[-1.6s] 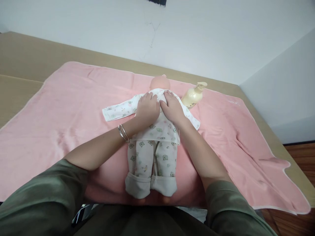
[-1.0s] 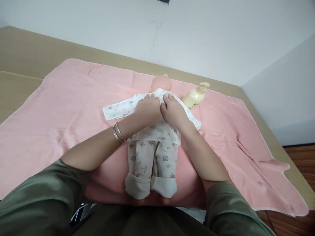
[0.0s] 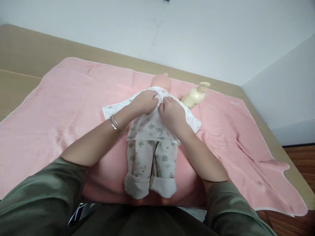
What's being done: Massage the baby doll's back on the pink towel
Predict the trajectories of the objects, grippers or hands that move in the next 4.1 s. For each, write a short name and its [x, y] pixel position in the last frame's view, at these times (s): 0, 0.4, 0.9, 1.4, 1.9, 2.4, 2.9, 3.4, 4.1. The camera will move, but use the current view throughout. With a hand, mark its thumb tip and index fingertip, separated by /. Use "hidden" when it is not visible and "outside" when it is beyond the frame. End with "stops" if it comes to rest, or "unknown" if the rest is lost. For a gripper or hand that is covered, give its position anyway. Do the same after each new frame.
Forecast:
left hand: [155, 98]/[156, 103] [159, 104]/[160, 101] [154, 96]/[157, 92] [151, 93]/[156, 93] [152, 94]/[157, 92] [152, 96]/[157, 92] [153, 97]/[156, 91] [171, 71]/[180, 74] [191, 70]/[195, 77]
right hand: [162, 102]/[162, 99] [163, 98]/[167, 93] [163, 100]/[164, 93] [157, 103]/[156, 92] [157, 102]/[155, 91] [156, 105]/[153, 94] [181, 90]/[181, 79] [218, 75]/[229, 51] [191, 82]/[198, 74]

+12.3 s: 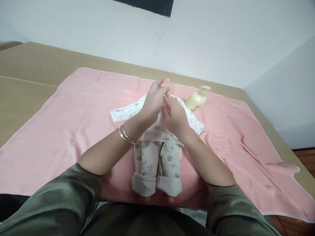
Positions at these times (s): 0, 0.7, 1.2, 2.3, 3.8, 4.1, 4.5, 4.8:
left hand: [162, 88]/[164, 79] [154, 100]/[159, 97] [152, 100]/[159, 97] [152, 100]/[157, 97] [159, 101]/[161, 100] [165, 110]/[164, 101] [160, 99]/[162, 98] [161, 99]/[162, 97]
right hand: [164, 104]/[157, 93] [165, 102]/[165, 94] [161, 104]/[159, 96] [158, 109]/[157, 98] [165, 108]/[167, 101] [168, 100]/[167, 96] [165, 104]/[164, 99] [165, 101]/[168, 94]

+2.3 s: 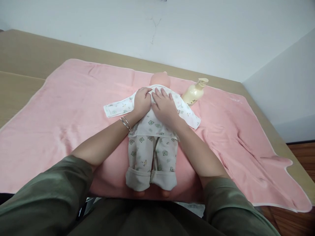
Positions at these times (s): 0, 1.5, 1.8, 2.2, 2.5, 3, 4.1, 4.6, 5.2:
left hand: [147, 94]/[153, 91] [155, 95]/[157, 94] [161, 105]/[160, 95] [156, 93]/[157, 92] [156, 93]/[157, 91] [157, 94]/[156, 96] [155, 99]/[155, 102] [156, 93]/[153, 95] [156, 97]/[156, 99]
right hand: [153, 103]/[152, 92] [161, 102]/[163, 95] [164, 94]/[163, 90] [161, 98]/[160, 92] [161, 95]/[164, 88] [161, 99]/[161, 96] [161, 95]/[165, 89] [159, 98]/[162, 90] [161, 96]/[162, 92]

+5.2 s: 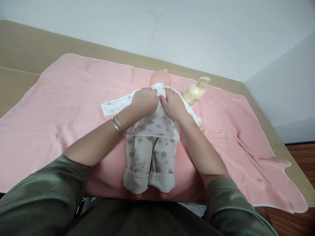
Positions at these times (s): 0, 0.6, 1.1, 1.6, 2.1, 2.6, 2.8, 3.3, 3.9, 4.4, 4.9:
left hand: [156, 96]/[155, 98] [157, 98]/[157, 97] [160, 100]/[159, 95] [154, 92]/[153, 95] [161, 104]/[161, 98] [156, 93]/[157, 89] [155, 93]/[157, 89] [159, 99]/[159, 94] [156, 98]/[156, 95] [156, 93]/[156, 94] [156, 95]/[158, 94]
right hand: [160, 95]/[162, 90] [162, 93]/[166, 89] [163, 92]/[164, 92] [157, 101]/[160, 93] [163, 93]/[164, 88] [161, 99]/[161, 89] [161, 98]/[162, 88] [161, 95]/[164, 85] [163, 93]/[162, 91] [163, 96]/[160, 96] [161, 96]/[160, 93]

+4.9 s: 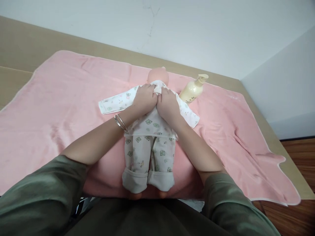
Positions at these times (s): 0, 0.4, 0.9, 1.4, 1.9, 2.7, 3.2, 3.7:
left hand: [153, 93]/[156, 92] [159, 99]/[159, 91] [150, 89]/[152, 91] [145, 82]/[151, 80] [144, 76]/[152, 75] [152, 92]/[154, 94] [171, 62]/[173, 62] [177, 53]/[190, 68]
right hand: [159, 94]/[158, 91] [160, 91]/[161, 84] [155, 99]/[154, 88] [159, 92]/[157, 81] [153, 98]/[151, 85] [154, 98]/[152, 88] [205, 70]/[218, 45] [188, 72]/[189, 63]

